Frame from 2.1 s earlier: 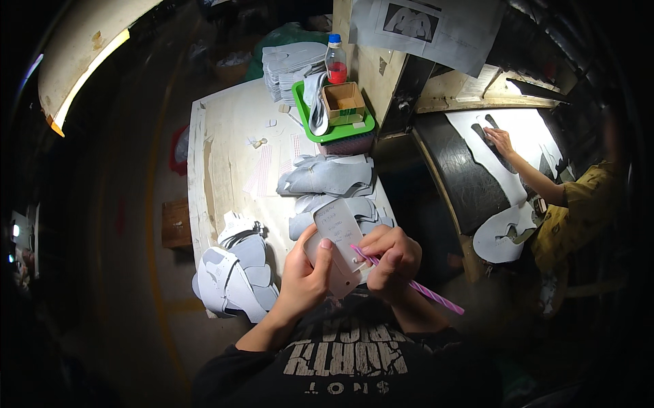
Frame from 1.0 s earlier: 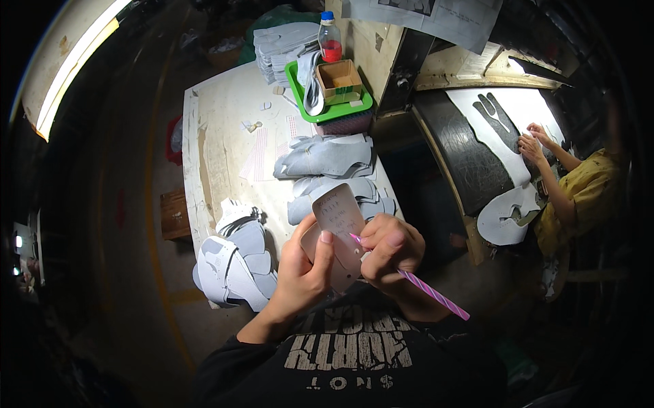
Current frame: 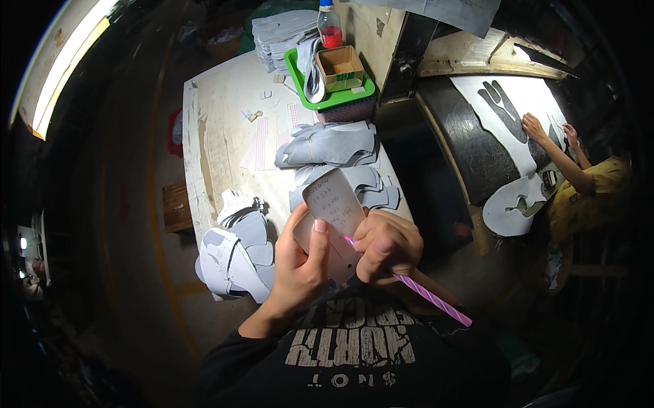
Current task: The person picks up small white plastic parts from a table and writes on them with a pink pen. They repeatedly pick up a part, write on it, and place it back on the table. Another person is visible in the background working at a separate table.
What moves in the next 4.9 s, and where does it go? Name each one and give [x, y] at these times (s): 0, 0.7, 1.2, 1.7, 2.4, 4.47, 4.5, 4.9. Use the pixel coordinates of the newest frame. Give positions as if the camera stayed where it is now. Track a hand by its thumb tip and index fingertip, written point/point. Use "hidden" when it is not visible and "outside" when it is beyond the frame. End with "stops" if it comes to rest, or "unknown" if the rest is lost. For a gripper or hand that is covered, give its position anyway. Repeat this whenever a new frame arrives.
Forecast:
pink striped pen: [409, 283] [413, 272] [417, 251] [403, 272] [403, 276] [405, 303] [405, 301] [393, 319]
stack of small white tags: [331, 224] [336, 217] [334, 212] [327, 215] [327, 217] [320, 243] [320, 240] [318, 259]
left hand: [322, 223]/[324, 201] [323, 217]/[321, 182] [332, 218]/[332, 199] [328, 220]/[325, 199] [328, 223]/[325, 199] [317, 246]/[316, 220] [317, 247]/[317, 221] [314, 265]/[317, 240]
right hand: [367, 234]/[369, 245] [397, 233]/[367, 237] [393, 207]/[371, 224] [360, 226]/[362, 240] [361, 234]/[366, 240] [380, 255]/[372, 257] [380, 257]/[372, 258] [369, 282]/[362, 279]

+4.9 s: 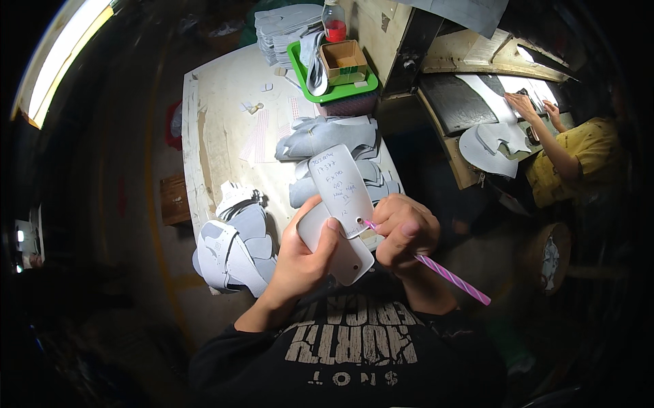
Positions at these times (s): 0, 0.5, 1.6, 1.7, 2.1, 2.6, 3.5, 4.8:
pink striped pen: [427, 261] [387, 280] [392, 265] [376, 263] [375, 247] [384, 222] [424, 185] [417, 199]
stack of small white tags: [337, 214] [307, 218] [338, 205] [335, 202] [332, 190] [341, 174] [364, 192] [362, 187]
left hand: [334, 219]/[334, 197] [302, 224]/[305, 204] [305, 216]/[320, 206] [314, 218]/[329, 205] [306, 194]/[319, 171] [322, 170]/[320, 133] [347, 171]/[359, 156] [345, 175]/[361, 157]
right hand: [401, 213]/[387, 227] [340, 263]/[361, 241] [350, 244]/[386, 224] [337, 241]/[374, 221] [336, 228]/[364, 202] [352, 213]/[366, 185] [387, 144]/[381, 166] [384, 145]/[377, 169]

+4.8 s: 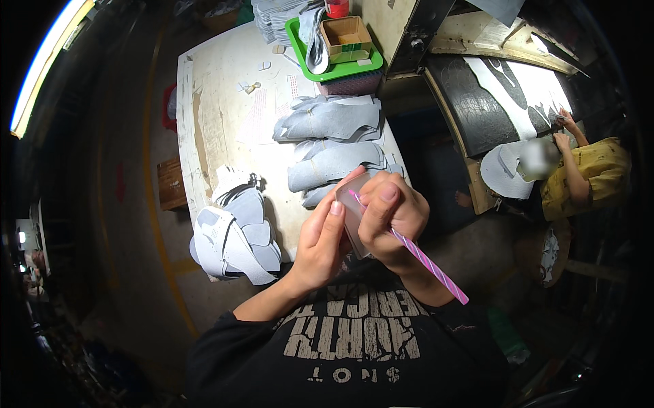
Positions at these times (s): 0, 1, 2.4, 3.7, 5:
pink striped pen: [410, 246] [413, 247] [404, 255] [410, 255] [408, 264]
stack of small white tags: [355, 212] [351, 217] hidden hidden [345, 222]
right hand: [382, 181]/[372, 199] [391, 180]/[375, 199] [364, 198]/[363, 214] [378, 194]/[368, 211] [374, 208]/[367, 224]

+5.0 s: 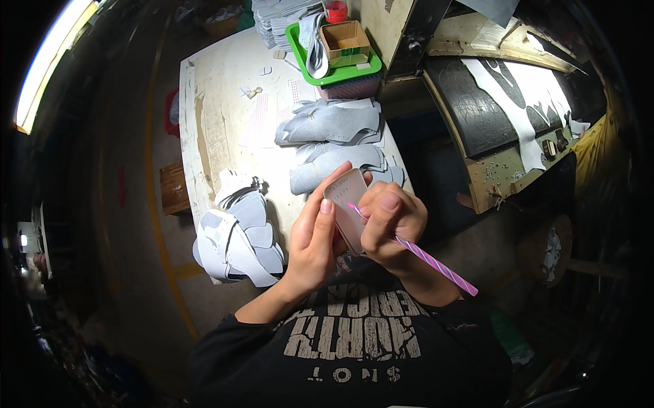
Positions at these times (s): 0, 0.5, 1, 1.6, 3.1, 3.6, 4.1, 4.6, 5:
pink striped pen: [413, 248] [409, 248] [413, 246] [408, 261] [411, 261] [406, 266] [417, 270] [409, 266] [404, 266]
stack of small white tags: [348, 210] [347, 211] [344, 213] [340, 211] [337, 207] [331, 198] [339, 209] stops
left hand: [328, 199]/[346, 166] [327, 202]/[345, 167] [323, 205]/[340, 168] [320, 202]/[337, 167] [311, 197]/[329, 162] [303, 187]/[318, 154] [311, 196]/[332, 164] stops
right hand: [377, 192]/[370, 211] [377, 188]/[370, 210] [379, 185]/[369, 206] [368, 203]/[365, 218] [372, 208]/[366, 224] [366, 210]/[363, 220] [377, 215]/[372, 229] [370, 214]/[364, 228] [362, 215]/[361, 227]

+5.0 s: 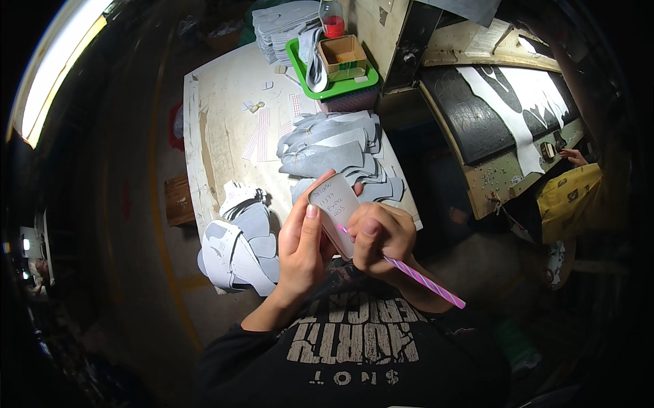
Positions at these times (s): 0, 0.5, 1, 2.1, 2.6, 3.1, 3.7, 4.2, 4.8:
pink striped pen: [402, 266] [404, 268] [406, 273] [389, 230] [406, 226] [416, 222] [388, 224] [432, 221] [429, 235]
stack of small white tags: [336, 213] [336, 214] hidden [337, 175] [340, 173] [340, 174] [335, 174] [356, 183] [358, 190]
right hand: [360, 218]/[360, 231] [363, 218]/[361, 230] [373, 222]/[364, 235] [347, 209]/[360, 161] [353, 206]/[360, 165] [364, 195]/[366, 161] [352, 202]/[362, 160] [407, 181]/[387, 194] [387, 188]/[385, 200]

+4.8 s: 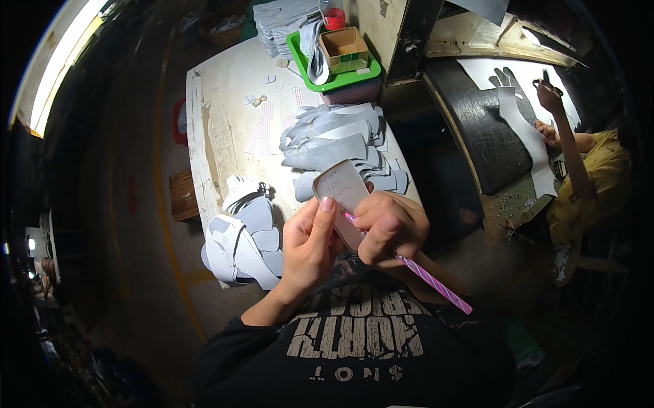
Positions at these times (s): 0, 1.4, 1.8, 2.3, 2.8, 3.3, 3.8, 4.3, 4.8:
stack of small white tags: [343, 204] [343, 210] [338, 203] [336, 201] [339, 197] [337, 199] [341, 202] [328, 206] [325, 207]
left hand: [325, 201]/[343, 212] [322, 209]/[342, 218] [319, 197]/[343, 189] [315, 195]/[334, 200] [319, 192]/[341, 188] [315, 194]/[338, 196] [317, 195]/[339, 201] [308, 201]/[334, 188] [305, 201]/[332, 188]
right hand: [366, 211]/[367, 220] [380, 213]/[371, 228] [393, 216]/[376, 226] [368, 209]/[362, 223] [371, 200]/[364, 216] [373, 203]/[368, 219] [372, 207]/[367, 222] [364, 212]/[361, 231] [375, 214]/[365, 233]

